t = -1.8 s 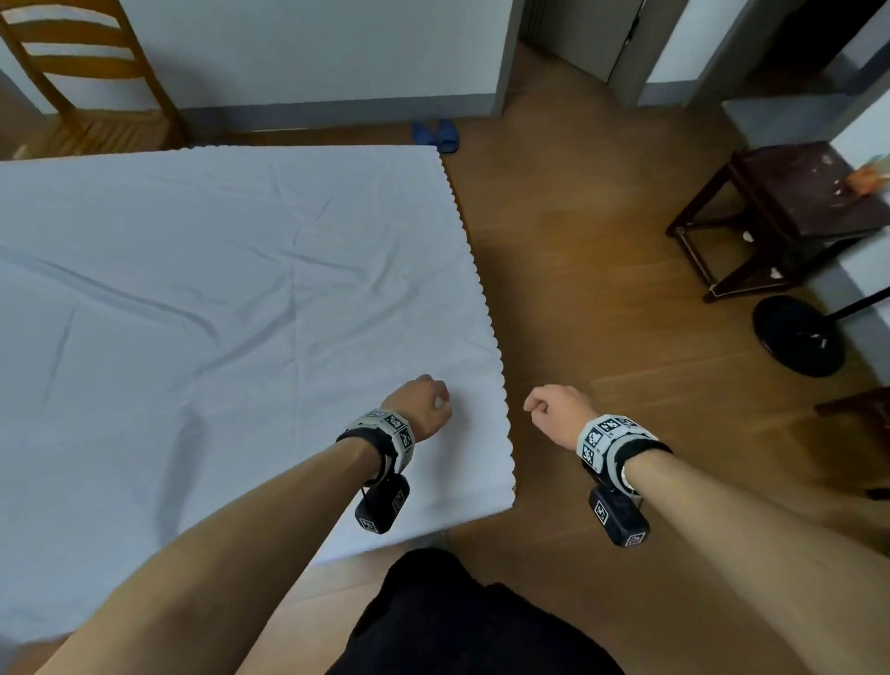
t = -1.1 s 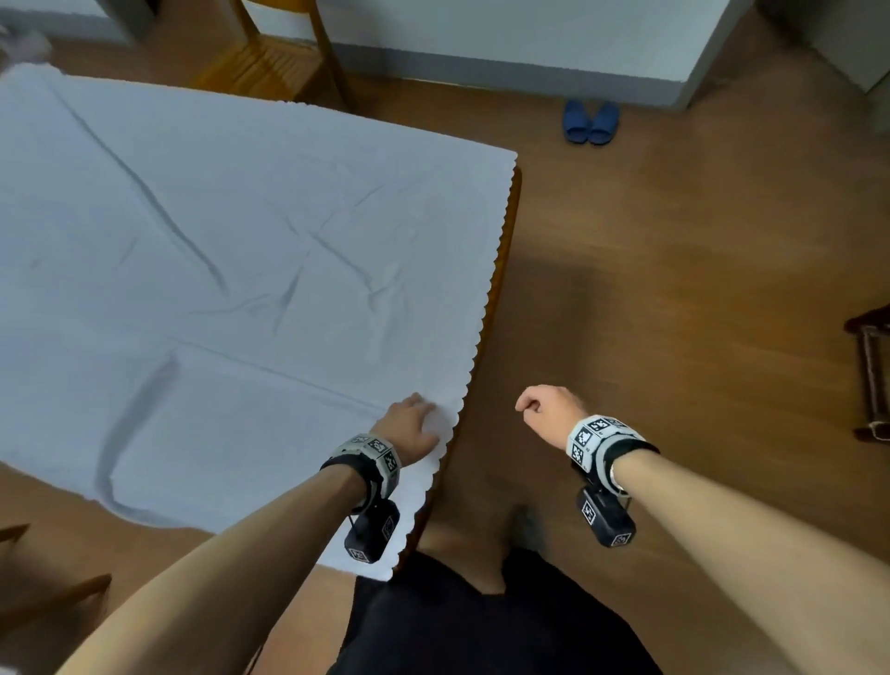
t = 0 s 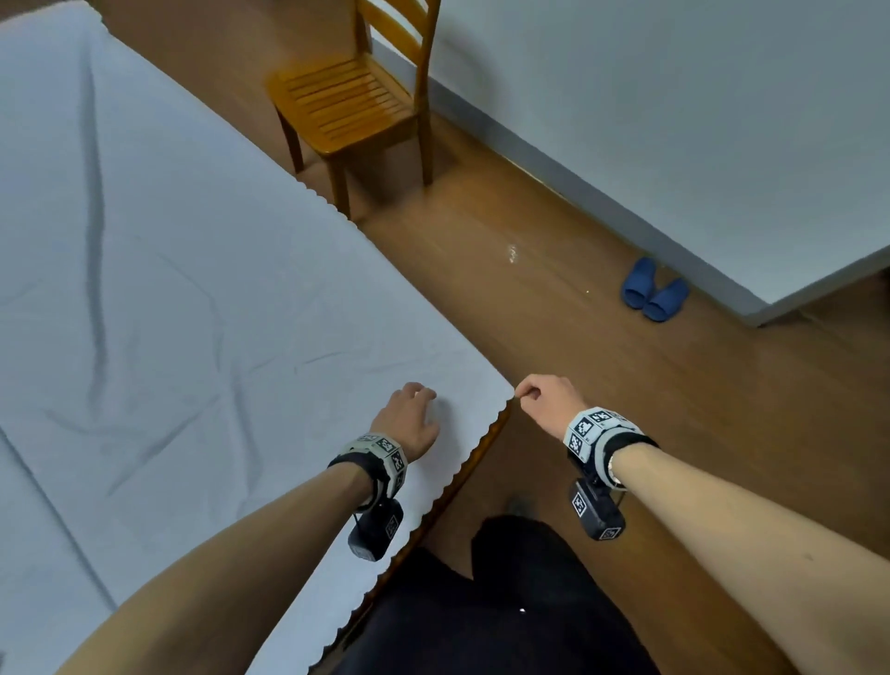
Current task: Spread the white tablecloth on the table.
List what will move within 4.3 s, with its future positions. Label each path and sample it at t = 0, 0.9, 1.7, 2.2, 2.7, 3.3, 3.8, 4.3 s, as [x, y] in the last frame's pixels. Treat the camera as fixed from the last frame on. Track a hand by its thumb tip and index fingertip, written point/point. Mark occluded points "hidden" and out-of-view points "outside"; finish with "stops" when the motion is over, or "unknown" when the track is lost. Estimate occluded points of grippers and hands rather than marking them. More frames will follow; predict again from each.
white tablecloth: [153, 320] [153, 320] [153, 320] [181, 343] [169, 336] [179, 354] [112, 326] [112, 326]
left hand: [429, 422]/[431, 397] [503, 459]/[473, 418] outside/[317, 653] outside outside outside [372, 659]/[367, 628] [493, 464]/[482, 438]
right hand: [529, 397]/[515, 400] [498, 358]/[509, 365] [431, 537]/[410, 518] [375, 581]/[366, 576] [400, 548]/[380, 553] [428, 596]/[418, 597] [479, 552]/[462, 548] [611, 398]/[589, 403]

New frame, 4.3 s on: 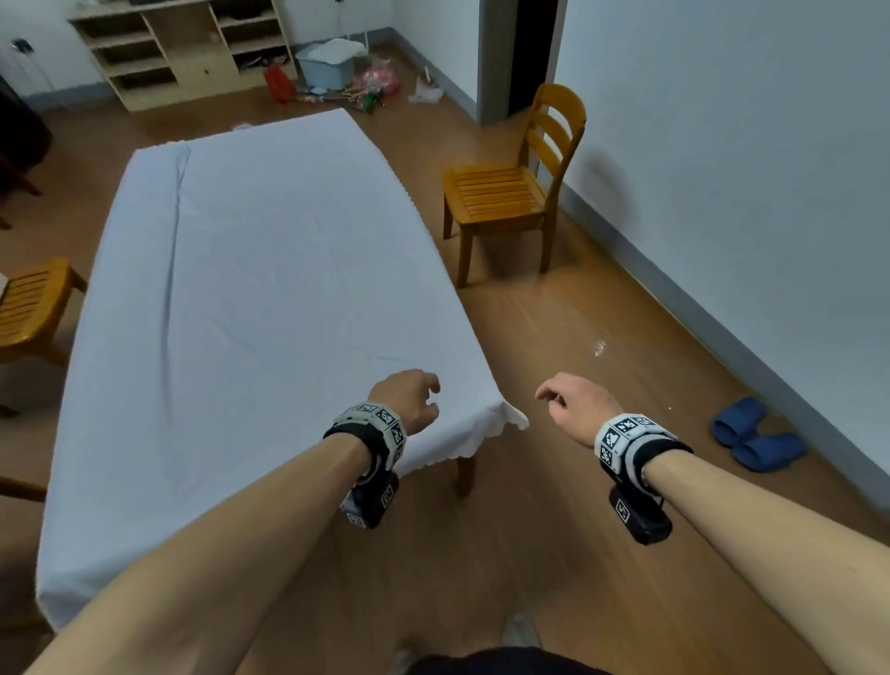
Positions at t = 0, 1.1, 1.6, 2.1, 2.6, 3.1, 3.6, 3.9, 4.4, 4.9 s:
white tablecloth: [261, 285] [261, 285] [261, 285] [261, 285] [261, 285] [261, 285] [308, 287] [311, 287] [331, 301] [211, 429]
left hand: [434, 400]/[438, 385] [514, 224]/[508, 222] [469, 194]/[456, 195] [418, 207]/[405, 213] [426, 222]/[420, 230] [422, 226]/[439, 241] [420, 235]/[429, 243] [441, 246]/[445, 252] [444, 263]/[447, 268] [446, 248]/[443, 254]
right hand: [554, 400]/[536, 400] [587, 218]/[575, 220] [518, 171]/[510, 176] [447, 162]/[442, 170] [424, 185]/[423, 191] [401, 193]/[409, 198] [401, 193]/[409, 191] [417, 200]/[424, 199] [420, 219]/[428, 219] [423, 211]/[422, 213]

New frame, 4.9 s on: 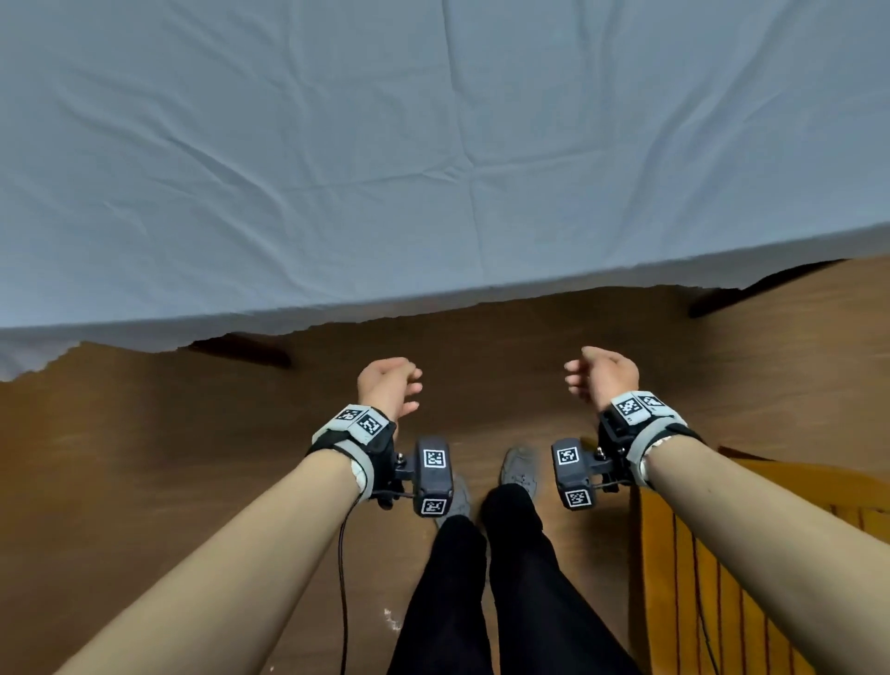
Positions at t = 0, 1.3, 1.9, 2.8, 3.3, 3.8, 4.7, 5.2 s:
white tablecloth: [452, 125] [452, 125] [452, 125] [452, 125] [452, 125] [452, 125] outside outside
left hand: [409, 364]/[408, 358] outside outside outside outside outside outside outside
right hand: [587, 354]/[581, 350] outside outside outside outside outside outside outside

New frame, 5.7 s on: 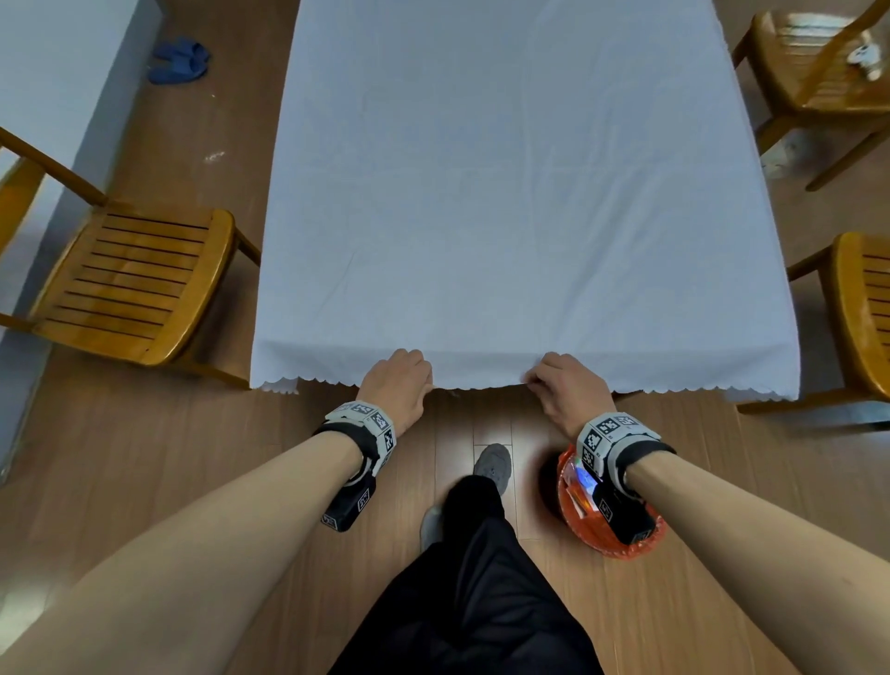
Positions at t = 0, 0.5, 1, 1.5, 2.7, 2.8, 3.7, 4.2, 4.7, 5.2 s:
white tablecloth: [521, 146] [525, 147] [503, 63] stops
left hand: [427, 378]/[426, 384] [426, 398]/[427, 385] [545, 359]/[544, 340] [882, 385]/[848, 322] [625, 466]/[588, 394] [520, 457]/[497, 391] [92, 378]/[83, 334] [36, 243]/[33, 225] [41, 118]/[62, 103] [170, 6]/[189, 3]
right hand: [533, 383]/[526, 385] [531, 401]/[517, 390] [692, 419]/[671, 411] outside [783, 478]/[807, 392] [688, 466]/[714, 385] [256, 322]/[267, 272] [164, 221]/[181, 188] [160, 138]/[190, 116] [273, 45]/[298, 36]

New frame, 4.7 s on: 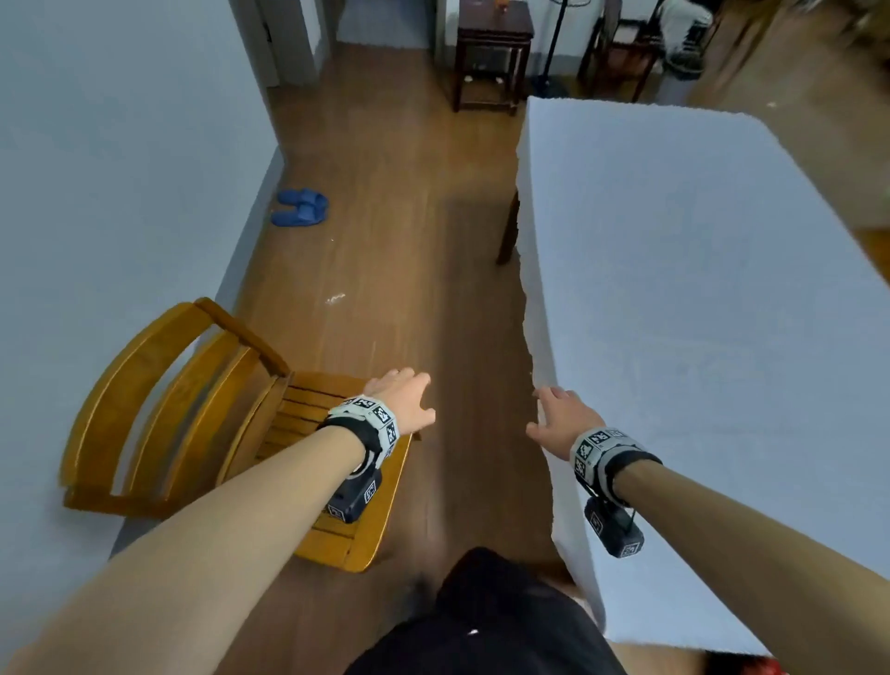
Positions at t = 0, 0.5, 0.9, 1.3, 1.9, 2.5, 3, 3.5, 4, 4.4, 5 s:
white tablecloth: [709, 299] [709, 299] [709, 299] [709, 299] [709, 299] [709, 299] [709, 299] [709, 299] [709, 299] [670, 266] [669, 262]
left hand: [434, 408]/[428, 380] [500, 284]/[498, 271] [517, 208]/[519, 202] [531, 154]/[538, 156] [527, 93]/[530, 98] [570, 65]/[575, 70] [601, 62]/[612, 71] [601, 74]/[611, 87] [632, 99]/[631, 106] stops
right hand: [529, 422]/[536, 391] [580, 315]/[586, 300] [575, 248]/[583, 240] [563, 206]/[575, 206] [564, 136]/[575, 139] [594, 96]/[606, 102] [586, 84]/[602, 95] [581, 86]/[591, 100] [591, 96]/[594, 105] [590, 99]/[589, 105] [583, 100]/[583, 102]

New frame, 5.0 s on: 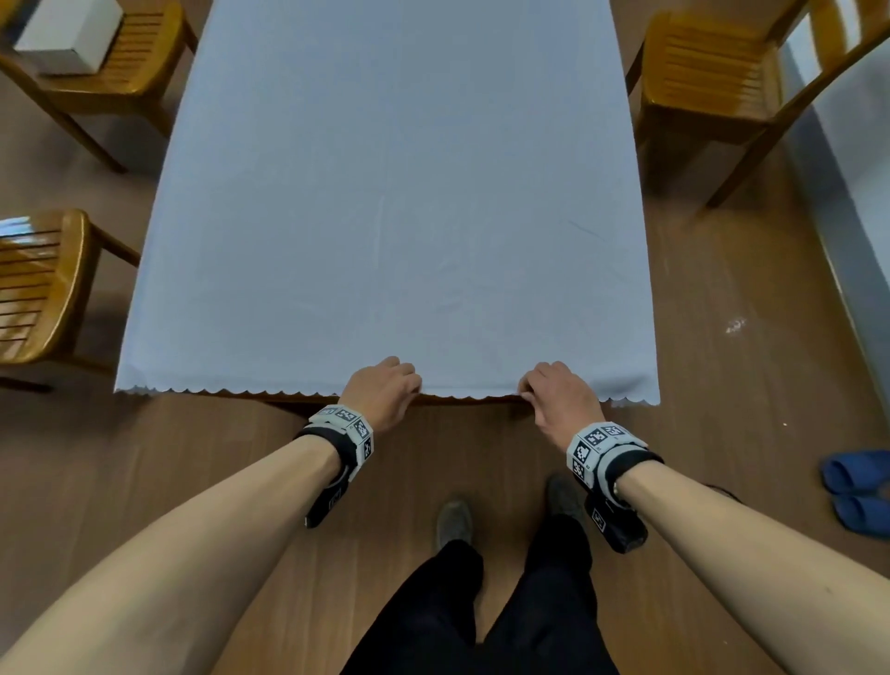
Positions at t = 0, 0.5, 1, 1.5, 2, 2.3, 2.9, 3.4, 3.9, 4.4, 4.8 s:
white tablecloth: [403, 153] [404, 155] [403, 164] [398, 162] [434, 149] [434, 149] [434, 149] [403, 192] [346, 191] [237, 118] [237, 118]
left hand: [411, 390]/[407, 395] [380, 418]/[400, 380] [399, 393]/[402, 402] [402, 439]/[410, 439] [319, 470]/[328, 466] [225, 470]/[240, 451] [135, 413]/[166, 354] [127, 395]/[144, 376] [122, 408]/[122, 402] [121, 398]/[145, 384] [36, 390]/[67, 367]
right hand: [529, 391]/[524, 396] [529, 402]/[526, 405] [533, 419]/[531, 415] [534, 426]/[528, 414] [476, 413]/[467, 404] [411, 417]/[404, 403] [238, 425]/[243, 384] [239, 404]/[244, 388] [224, 407]/[233, 408] [205, 412]/[220, 410] [170, 436]/[184, 426]

